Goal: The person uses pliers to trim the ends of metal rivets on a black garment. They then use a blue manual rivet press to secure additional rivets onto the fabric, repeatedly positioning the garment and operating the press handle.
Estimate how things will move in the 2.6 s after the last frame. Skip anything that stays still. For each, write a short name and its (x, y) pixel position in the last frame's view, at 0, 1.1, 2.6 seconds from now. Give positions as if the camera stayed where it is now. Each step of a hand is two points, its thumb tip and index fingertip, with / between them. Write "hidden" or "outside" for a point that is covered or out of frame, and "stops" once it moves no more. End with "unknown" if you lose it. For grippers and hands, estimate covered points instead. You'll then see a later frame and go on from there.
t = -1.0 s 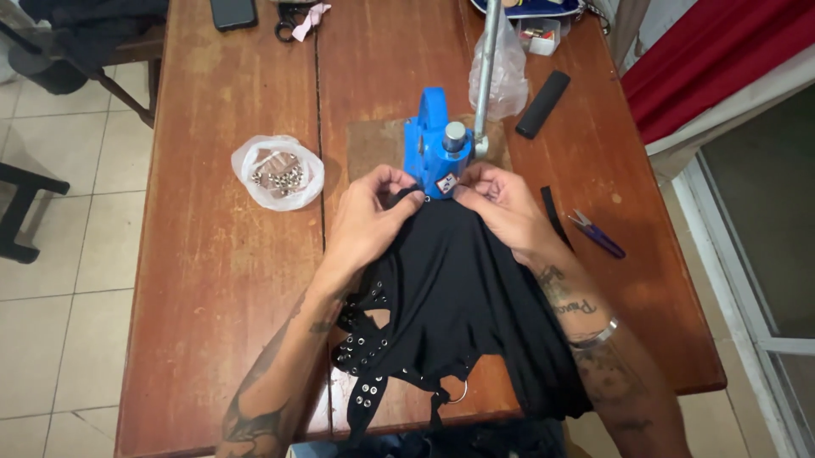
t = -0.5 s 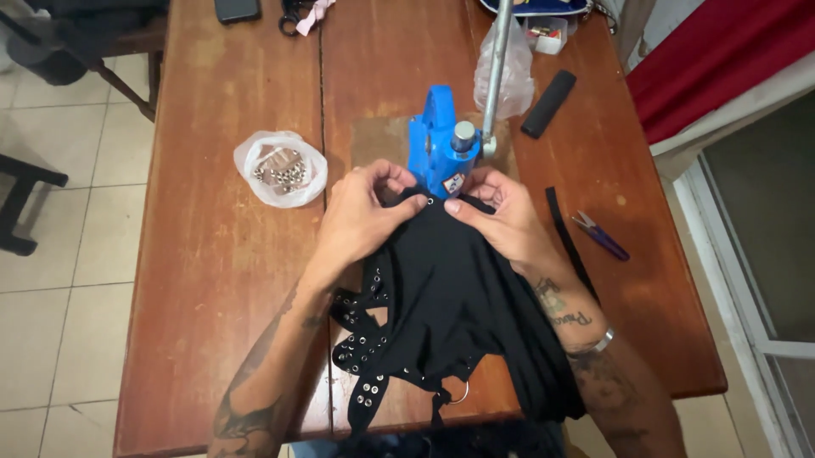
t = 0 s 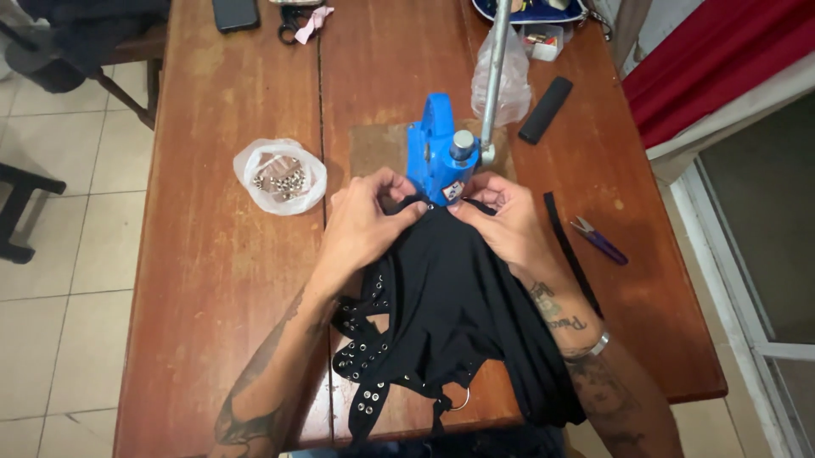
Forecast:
left hand: (425, 208)/(415, 194) (437, 213)/(437, 200) (435, 215)/(437, 201)
right hand: (450, 202)/(458, 188) (511, 157)/(516, 146) (506, 144)/(511, 147)

